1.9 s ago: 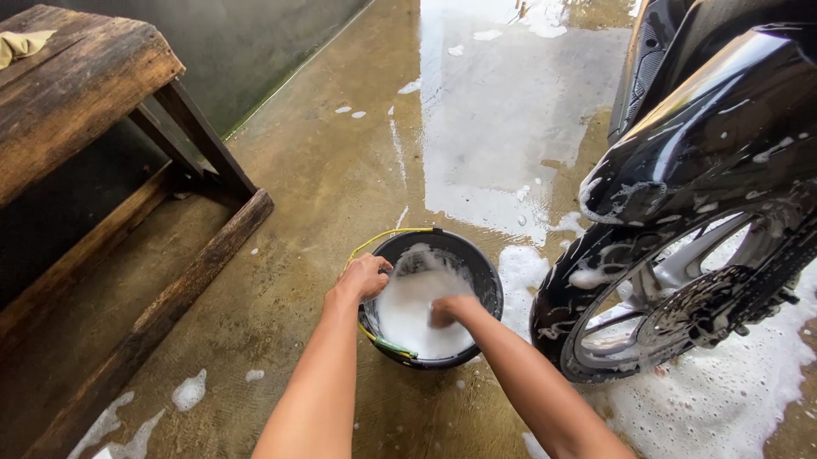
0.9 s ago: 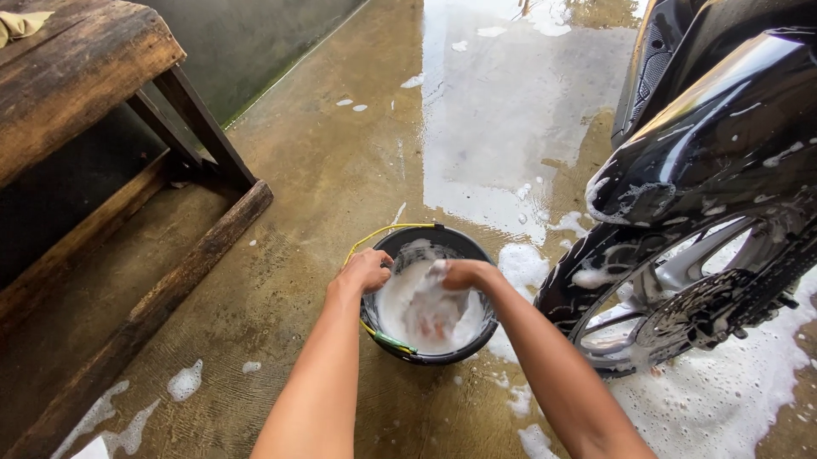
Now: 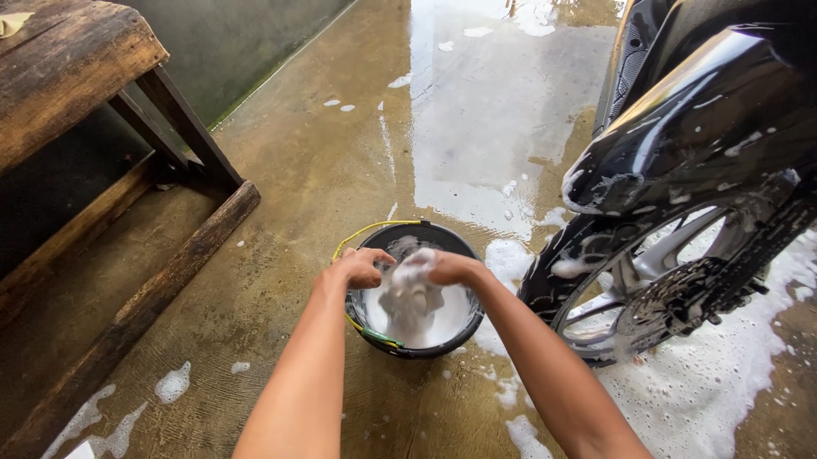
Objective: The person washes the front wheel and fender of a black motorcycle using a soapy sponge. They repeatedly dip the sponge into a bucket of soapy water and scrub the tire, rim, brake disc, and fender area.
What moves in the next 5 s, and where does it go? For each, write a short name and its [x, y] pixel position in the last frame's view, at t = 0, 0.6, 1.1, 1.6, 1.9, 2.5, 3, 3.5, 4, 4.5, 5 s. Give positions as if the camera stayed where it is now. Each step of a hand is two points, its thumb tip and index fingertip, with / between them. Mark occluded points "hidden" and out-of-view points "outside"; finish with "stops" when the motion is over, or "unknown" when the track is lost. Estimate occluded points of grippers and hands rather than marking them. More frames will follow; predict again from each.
soapy orange-brown sponge cloth: [411, 291] [419, 283] [409, 289] [424, 260] [426, 266] [492, 311] [630, 371] [576, 359] [575, 357] [590, 364] [573, 360]
left hand: [370, 280]/[389, 265] [404, 269]/[404, 262] [400, 266]/[401, 258] [379, 251]/[383, 238] [381, 252]/[383, 240] [493, 224]/[484, 230] [607, 279]/[609, 237] [604, 298]/[606, 251] [608, 295]/[603, 252] [606, 295]/[608, 250] [605, 289]/[604, 257]
right hand: [420, 278]/[405, 272] [413, 260]/[405, 268] [423, 253]/[378, 270] [405, 262]/[410, 255] [411, 278]/[418, 264] [489, 289]/[479, 285] [642, 349]/[623, 343] [570, 380]/[566, 356] [568, 350]/[569, 340] [572, 363]/[571, 343] [552, 374]/[554, 358]

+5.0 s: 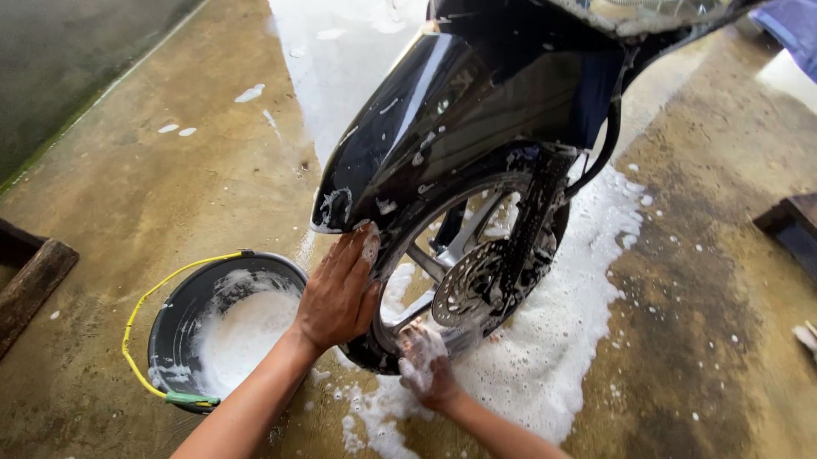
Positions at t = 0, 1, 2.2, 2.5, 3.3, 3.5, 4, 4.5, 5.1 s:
soapy orange-brown sponge cloth: [419, 347] [437, 336] [420, 337] [443, 352] [432, 347] [429, 339] [427, 354] [490, 330] [486, 335]
right hand: [403, 365]/[399, 350] [430, 344]/[430, 332] [405, 329]/[420, 316] [428, 368]/[433, 358] [425, 353]/[426, 341] [420, 344]/[424, 339] [431, 380]/[429, 344] [478, 344]/[476, 324] [471, 351]/[479, 325]

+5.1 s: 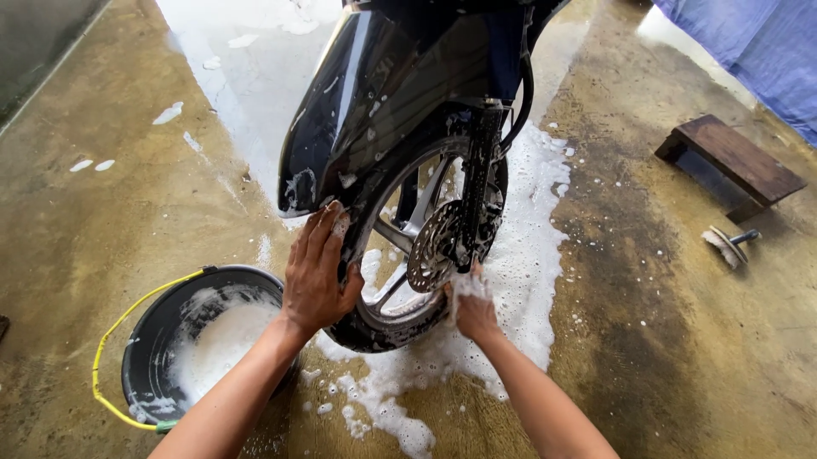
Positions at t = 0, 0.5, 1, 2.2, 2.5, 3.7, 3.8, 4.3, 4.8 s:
soapy orange-brown sponge cloth: [465, 286] [463, 283] [403, 318] [409, 305] [406, 321] [402, 319] [394, 326] [387, 291] [390, 282]
right hand: [455, 303]/[457, 279] [461, 296]/[451, 282] [406, 322]/[391, 307] [402, 305]/[406, 301] [399, 319]/[390, 311] [396, 321]/[392, 305] [390, 325]/[386, 309] [395, 315]/[389, 295] [389, 314]/[387, 317]

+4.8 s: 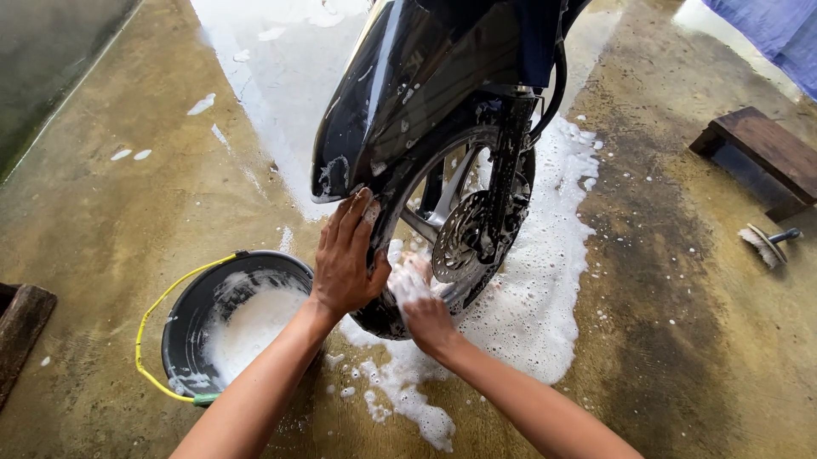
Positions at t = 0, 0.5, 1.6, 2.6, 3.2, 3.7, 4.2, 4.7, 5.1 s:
soapy orange-brown sponge cloth: [410, 275] [412, 268] [441, 308] [399, 300] [390, 307] [393, 256] [388, 309] [384, 301] [388, 300]
right hand: [407, 307]/[405, 311] [417, 298]/[412, 296] [436, 308]/[432, 299] [397, 304]/[388, 283] [384, 316]/[380, 309] [418, 217]/[400, 219] [384, 307]/[368, 295] [387, 270]/[368, 273] [395, 300]/[389, 274]

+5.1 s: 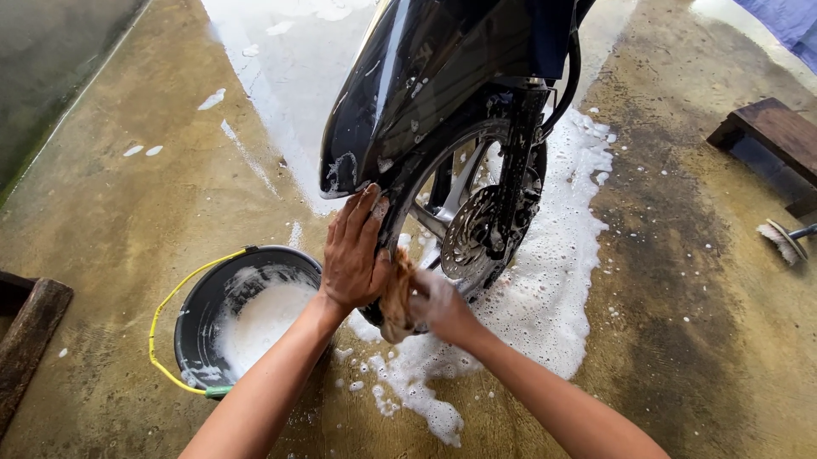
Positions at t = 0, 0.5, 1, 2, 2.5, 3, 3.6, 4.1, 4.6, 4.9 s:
soapy orange-brown sponge cloth: [397, 296] [418, 225] [420, 209] [425, 218] [424, 227] [427, 197] [440, 167] [478, 136] [472, 173] [469, 166]
right hand: [404, 297]/[398, 270] [432, 238]/[430, 226] [419, 220]/[424, 210] [445, 218]/[436, 210] [441, 220]/[436, 216] [441, 186]/[420, 198] [443, 161]/[434, 157] [509, 114]/[474, 120] [477, 175]/[489, 138] [445, 184]/[460, 172]

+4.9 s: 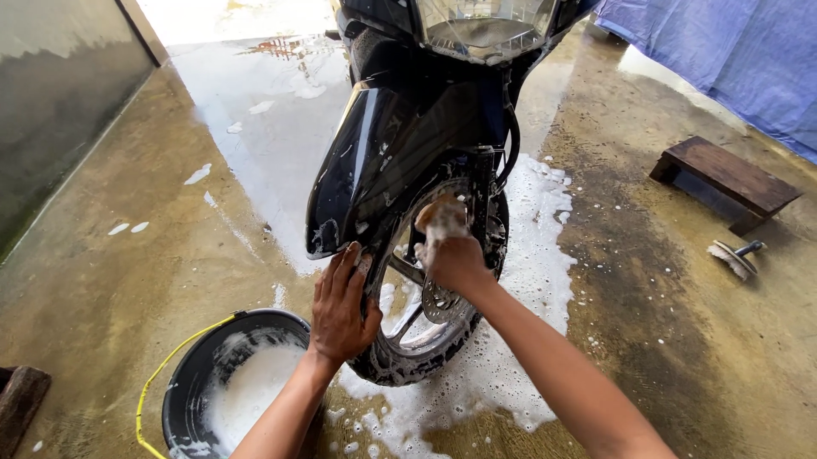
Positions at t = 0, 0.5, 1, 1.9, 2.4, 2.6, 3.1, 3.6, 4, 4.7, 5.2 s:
soapy orange-brown sponge cloth: [440, 219] [421, 237] [412, 254] [404, 255] [437, 208] [403, 253] [409, 242] [391, 326] [386, 335] [418, 352] [423, 337]
right hand: [421, 238]/[433, 226] [415, 248]/[424, 243] [426, 270]/[424, 268] [397, 240]/[415, 222] [431, 207]/[422, 202] [379, 281]/[386, 240] [395, 259]/[408, 218] [381, 324]/[384, 292] [383, 354]/[387, 305] [428, 389]/[408, 342] [435, 361]/[424, 344]

